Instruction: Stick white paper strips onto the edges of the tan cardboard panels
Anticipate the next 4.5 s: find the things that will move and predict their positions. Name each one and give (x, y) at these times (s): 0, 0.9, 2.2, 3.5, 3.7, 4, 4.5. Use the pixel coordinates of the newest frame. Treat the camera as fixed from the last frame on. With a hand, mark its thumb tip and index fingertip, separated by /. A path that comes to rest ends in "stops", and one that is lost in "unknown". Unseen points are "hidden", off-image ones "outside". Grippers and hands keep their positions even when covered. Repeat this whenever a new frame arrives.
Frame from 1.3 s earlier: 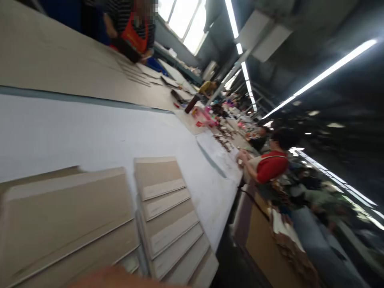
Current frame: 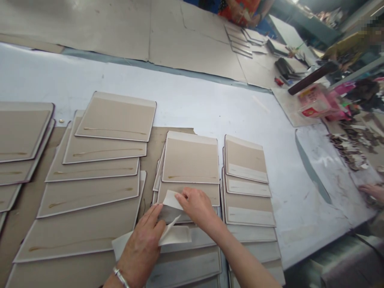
bundle of white paper strips: (155, 238) (152, 239) (149, 240) (147, 234) (148, 235) (148, 235) (149, 232)
white paper strip: (183, 205) (181, 201) (182, 198) stops
left hand: (150, 234)/(164, 231) (149, 231)/(164, 226) (148, 231)/(160, 229) (150, 226)/(160, 226) (148, 226)/(161, 224) (148, 228)/(161, 223) (153, 221)/(164, 219)
right hand: (178, 194)/(182, 202) (171, 194)/(177, 199) (172, 192)/(179, 196) (171, 194)/(176, 194) (170, 195)/(175, 193) (170, 194)/(175, 194) (193, 196)/(197, 196)

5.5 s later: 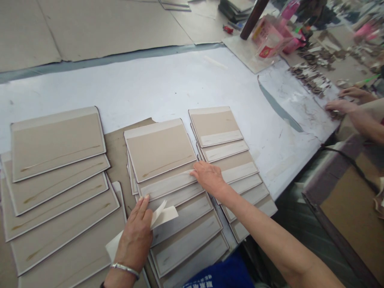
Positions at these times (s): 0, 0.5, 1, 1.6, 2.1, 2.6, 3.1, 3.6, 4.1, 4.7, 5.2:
bundle of white paper strips: (143, 230) (142, 230) (138, 224) (151, 247) (145, 229) (149, 224) (146, 216) (144, 209) stops
white paper strip: hidden hidden hidden hidden (159, 235) (168, 218) (163, 171) (163, 168) stops
left hand: (140, 223)/(153, 221) (140, 222)/(153, 218) (140, 217)/(148, 210) (165, 232)/(174, 240) (159, 218)/(161, 214) (162, 218)/(164, 207) (141, 208)/(152, 205) (139, 201)/(149, 198) (138, 203)/(149, 198) (138, 201)/(148, 196) (140, 200)/(149, 197)
right hand: (191, 173)/(195, 172) (182, 193)/(184, 177) (190, 190)/(190, 175) (162, 220)/(171, 226) (159, 211)/(166, 226) (167, 185)/(170, 192) (147, 168)/(155, 171) (147, 168)/(154, 167) (145, 168)/(151, 166) (145, 169)/(150, 167) (180, 158)/(186, 161)

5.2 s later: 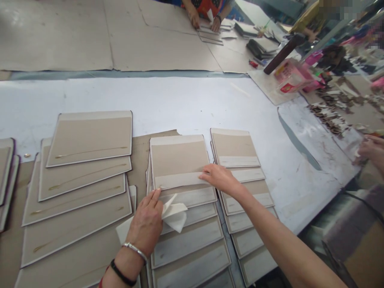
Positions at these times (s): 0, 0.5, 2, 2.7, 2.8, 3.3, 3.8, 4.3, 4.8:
bundle of white paper strips: (156, 222) (155, 222) (146, 243) outside outside hidden outside outside outside
left hand: (155, 212)/(162, 210) (154, 213)/(162, 213) (158, 239)/(159, 247) outside unknown
right hand: (200, 175)/(204, 179) (201, 171)/(205, 172) (190, 234)/(185, 218) outside unknown

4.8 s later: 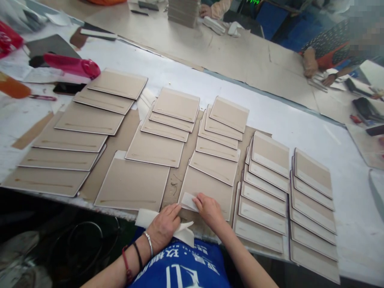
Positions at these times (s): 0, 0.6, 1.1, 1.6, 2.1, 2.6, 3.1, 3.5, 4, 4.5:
left hand: (179, 218)/(180, 219) (178, 218)/(179, 220) (177, 217)/(180, 219) (176, 217)/(179, 221) (179, 220)/(179, 221) (178, 219)/(179, 221) (176, 218)/(178, 220) (174, 217)/(178, 219) (172, 216)/(178, 218) (172, 215)/(178, 217)
right hand: (195, 199)/(196, 203) (193, 199)/(194, 202) (197, 205)/(201, 201) (221, 209)/(223, 210) (220, 210)/(222, 209) (218, 210)/(221, 210) (206, 217)/(216, 202) (208, 227)/(219, 211) (216, 226)/(220, 211) (221, 224)/(220, 210)

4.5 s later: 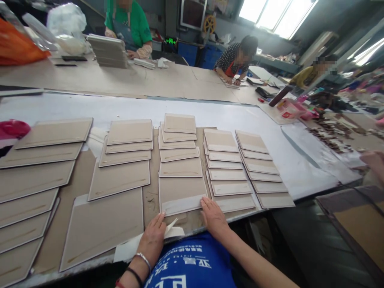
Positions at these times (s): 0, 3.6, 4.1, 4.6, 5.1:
bundle of white paper strips: (151, 240) hidden (192, 200) (167, 194) (166, 191)
white paper strip: hidden (225, 178) (213, 172) (179, 172) (178, 172)
right hand: (204, 211)/(199, 201) (226, 175)/(225, 182) (209, 166)/(211, 173) (176, 168)/(181, 172) (173, 168)/(177, 172)

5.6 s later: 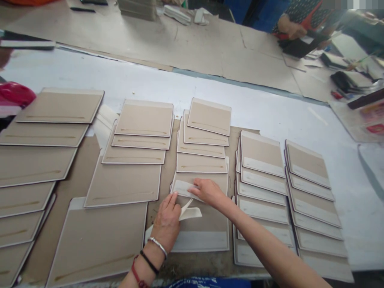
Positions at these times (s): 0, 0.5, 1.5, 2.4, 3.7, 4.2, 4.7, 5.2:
bundle of white paper strips: (175, 219) (176, 218) (177, 216) (178, 214) (177, 216) (177, 215) (177, 213) (203, 244)
white paper strip: (195, 191) (198, 192) (198, 191) (200, 192) (199, 191) (200, 192) (200, 192) (207, 195)
left hand: (172, 212)/(180, 212) (172, 213)/(179, 213) (172, 213)/(179, 214) (171, 213)/(179, 215) (172, 213)/(179, 214) (172, 213)/(179, 213) (173, 214)/(180, 211) (224, 235)/(219, 236)
right hand: (191, 190)/(195, 189) (215, 193)/(218, 195) (213, 195)/(217, 194) (216, 216)/(217, 199) (222, 193)/(222, 193) (225, 195)/(223, 189) (218, 213)/(222, 198) (210, 219)/(210, 230)

